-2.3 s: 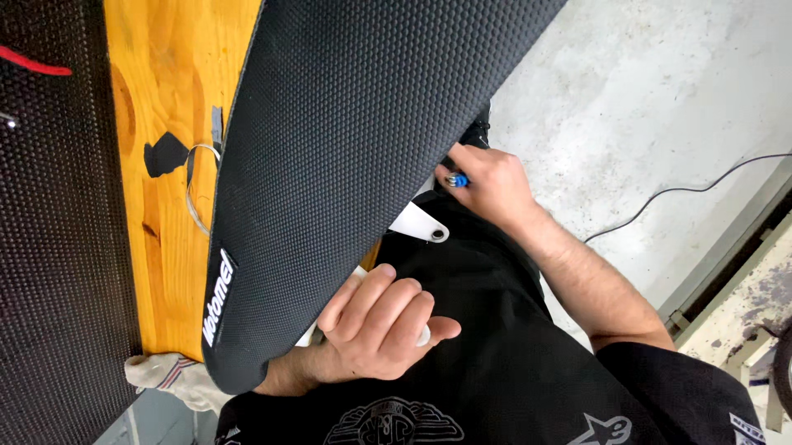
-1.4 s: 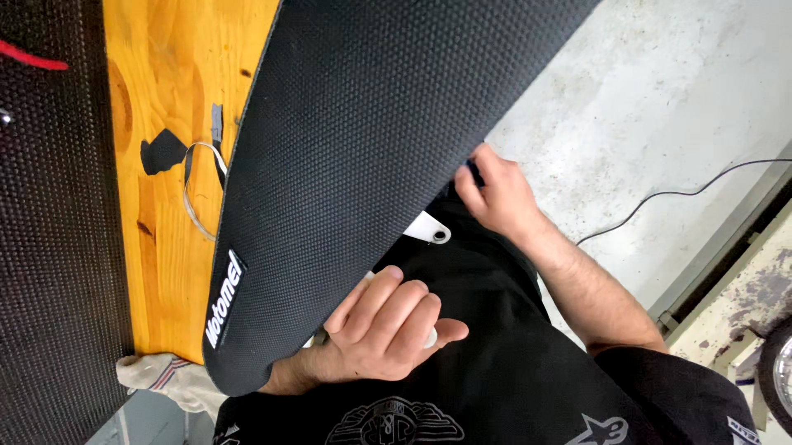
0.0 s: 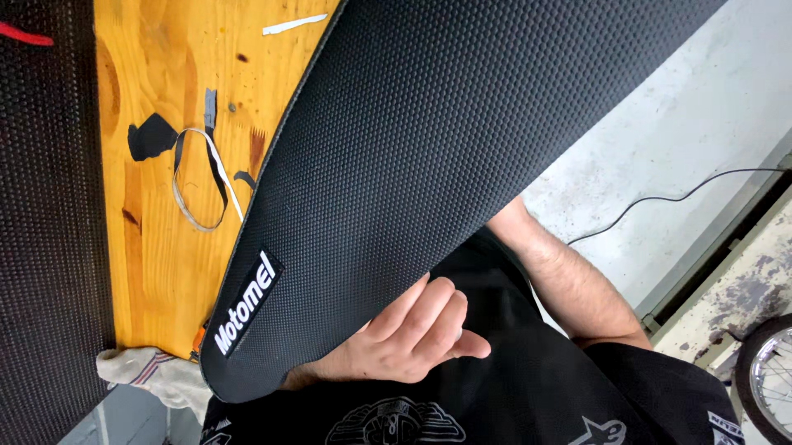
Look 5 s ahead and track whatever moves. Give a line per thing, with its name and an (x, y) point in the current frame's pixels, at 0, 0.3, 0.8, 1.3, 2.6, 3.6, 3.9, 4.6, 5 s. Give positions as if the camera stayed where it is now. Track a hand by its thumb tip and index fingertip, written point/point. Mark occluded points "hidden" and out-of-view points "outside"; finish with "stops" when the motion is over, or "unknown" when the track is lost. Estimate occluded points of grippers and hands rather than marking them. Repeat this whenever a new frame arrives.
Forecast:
black motorcycle seat with white base: (452, 105) (452, 105) (450, 103) (460, 104) (448, 88) (408, 64) (434, 73) (434, 81) (433, 80)
left hand: (490, 354)/(456, 294) (488, 352)/(455, 295) (488, 352)/(454, 293) (488, 353)/(456, 292) (493, 347)/(460, 290) (484, 328)/(449, 291) (492, 326)/(456, 295) stops
right hand: (436, 171)/(445, 171) (437, 174)/(447, 172) (436, 178)/(445, 176) (438, 184)/(449, 181) (448, 201)/(460, 196) (452, 157)/(474, 152) (462, 154)/(462, 154) (460, 155)/(470, 158) (467, 163)/(484, 149)

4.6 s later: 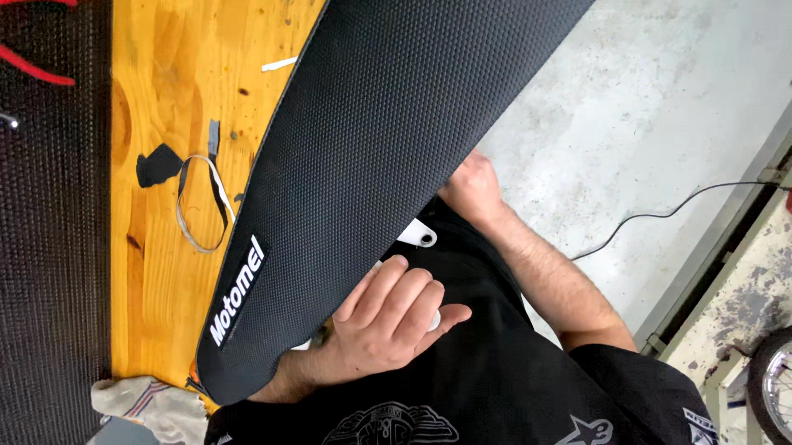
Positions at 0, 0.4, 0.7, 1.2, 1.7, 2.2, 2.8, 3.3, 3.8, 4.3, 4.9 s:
black motorcycle seat with white base: (402, 93) (402, 92) (419, 101) (436, 102) (443, 100) (449, 98) (444, 98) (441, 102) (437, 101) (357, 78) (328, 79)
blue lighter: (457, 174) (462, 176) hidden hidden hidden hidden hidden hidden hidden hidden (404, 207)
left hand: (469, 310)/(436, 286) (468, 309)/(436, 284) (474, 312)/(440, 285) (472, 312)/(440, 280) (475, 314)/(442, 282) (476, 313)/(443, 282) (474, 312)/(443, 282) (476, 312)/(443, 282) (474, 311)/(444, 282) (371, 283)/(350, 247) (310, 237)/(303, 211)
right hand: (442, 170)/(451, 172) (448, 177)/(463, 163) (445, 175)/(450, 169) (434, 170)/(440, 161) (435, 175)/(440, 164) (433, 177)/(439, 163) (432, 181)/(438, 163) (433, 187)/(439, 167) (433, 190)/(439, 168) (424, 223)/(409, 207) (380, 204)/(380, 178)

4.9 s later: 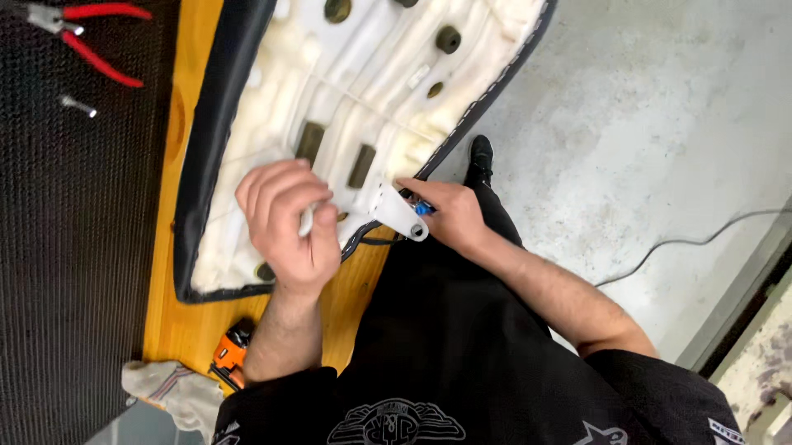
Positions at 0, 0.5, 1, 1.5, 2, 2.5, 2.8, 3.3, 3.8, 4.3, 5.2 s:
black motorcycle seat with white base: (359, 74) (345, 104) (278, 128) (300, 94) (308, 109) (319, 108) (333, 106) (376, 96) (411, 89) (389, 88) (393, 97)
blue lighter: (423, 208) (426, 199) (428, 217) (399, 187) (415, 171) hidden hidden hidden (455, 211) (443, 202) (450, 202)
left hand: (335, 210)/(330, 192) (280, 193)/(294, 173) (187, 154)/(207, 126) (188, 140)/(207, 123) (208, 178)/(226, 168) (264, 178)/(263, 167) (329, 241)/(321, 212) (422, 262)/(387, 227) (430, 245)/(394, 211) (465, 255)/(423, 228) (473, 265)/(426, 241)
right hand: (400, 205)/(401, 180) (412, 204)/(403, 187) (400, 206)/(416, 214) (390, 192)/(415, 196) (419, 181)/(400, 165) (421, 197)/(395, 179) (436, 205)/(410, 193) (428, 204)/(429, 192) (432, 210)/(430, 178) (431, 211)/(421, 191) (438, 195)/(430, 183)

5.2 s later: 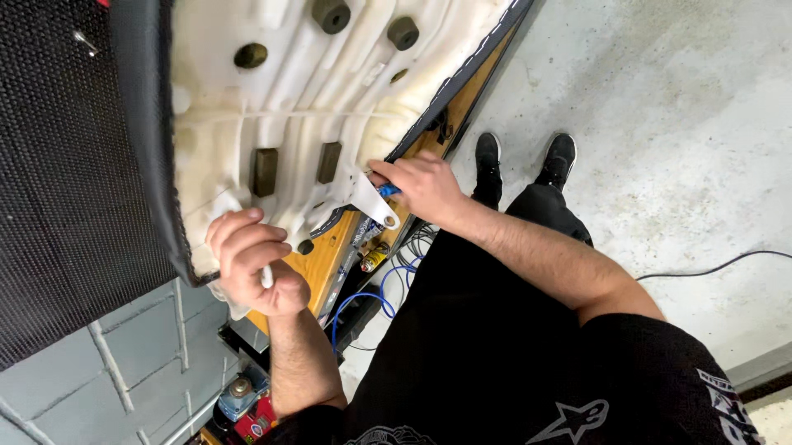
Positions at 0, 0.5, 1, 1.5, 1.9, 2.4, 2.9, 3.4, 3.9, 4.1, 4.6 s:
black motorcycle seat with white base: (303, 87) (325, 92) (338, 96) (307, 93) (314, 97) (322, 95) (320, 78) (248, 130) (201, 105) (187, 112) (266, 86)
blue lighter: (389, 190) (385, 182) (393, 191) (402, 188) (411, 187) (382, 189) (378, 180) (374, 177) (363, 172) (367, 181) (374, 177)
left hand: (296, 290)/(290, 248) (358, 304)/(343, 268) (333, 282)/(332, 259) (267, 250)/(285, 235) (281, 259)/(296, 240) (287, 259)/(302, 242) (233, 225)/(263, 213) (145, 199)/(168, 167) (109, 153)/(94, 109) (123, 160)/(103, 121) (152, 169)/(151, 134)
right hand: (376, 182)/(372, 167) (371, 182)/(375, 170) (383, 188)/(386, 172) (388, 176)/(390, 172) (397, 175)/(398, 173) (374, 176)/(364, 162) (366, 175)/(359, 164) (374, 171)/(362, 173) (363, 165)/(348, 168) (361, 169)/(347, 172) (353, 177)/(360, 166)

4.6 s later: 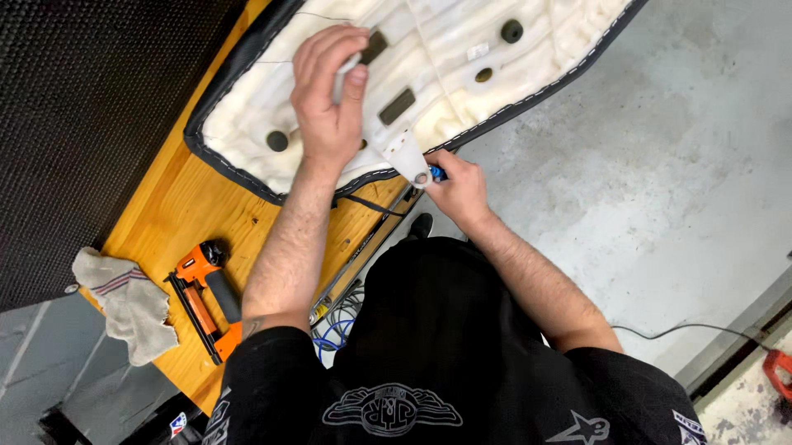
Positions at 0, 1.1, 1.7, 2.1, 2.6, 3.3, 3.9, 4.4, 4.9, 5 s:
black motorcycle seat with white base: (433, 56) (433, 77) (400, 62) (356, 74) (353, 74) (366, 90) (361, 87) (370, 83) (404, 110) (448, 137)
blue lighter: (437, 174) (443, 174) (429, 187) (417, 202) (420, 202) (426, 212) (438, 189) (435, 174) (439, 180) (448, 159)
left hand: (362, 68)/(367, 42) (401, 167)/(422, 183) (400, 168)/(411, 166) (376, 182)/(384, 178) (378, 175)/(386, 173) (385, 177)/(390, 180) (384, 178)/(389, 181) (390, 179)/(396, 180) (396, 189)/(400, 190) (400, 193)/(403, 193)
right hand: (416, 173)/(426, 164) (421, 185)/(431, 171) (417, 188)/(411, 165) (407, 195)/(398, 175) (411, 192)/(399, 173) (421, 212)/(422, 200) (432, 182)/(422, 166) (428, 172)/(417, 158) (429, 172)/(434, 171) (435, 176)/(444, 162)

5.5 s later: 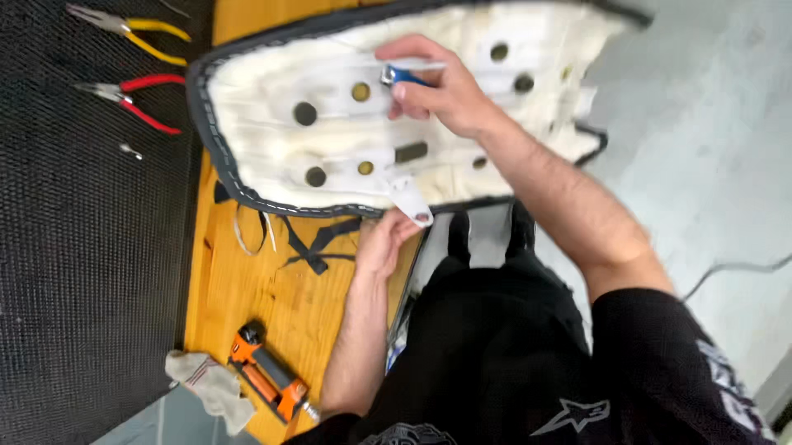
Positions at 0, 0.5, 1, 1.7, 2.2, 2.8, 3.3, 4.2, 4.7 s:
black motorcycle seat with white base: (415, 111) (305, 75) (171, 68) (180, 70) (196, 73) (193, 65) (206, 57) (206, 44) (206, 44)
blue lighter: (405, 78) (278, 127) (149, 178) (130, 155) (187, 99) (298, 114) (301, 121) (304, 113) (300, 119)
left hand: (406, 209)/(411, 209) (359, 181)/(361, 177) (297, 150)/(301, 143) (304, 147)/(310, 139) (285, 159)/(291, 156) (269, 123)/(270, 129) (285, 146)/(295, 150) (282, 154)/(301, 147) (289, 142)/(307, 138)
right hand: (388, 96)/(379, 60) (254, 284)/(192, 246) (172, 203)/(123, 187) (146, 178)/(112, 162) (183, 113)/(144, 80) (307, 116)/(285, 106) (311, 120)/(287, 118) (306, 111)/(286, 111) (306, 116)/(280, 116)

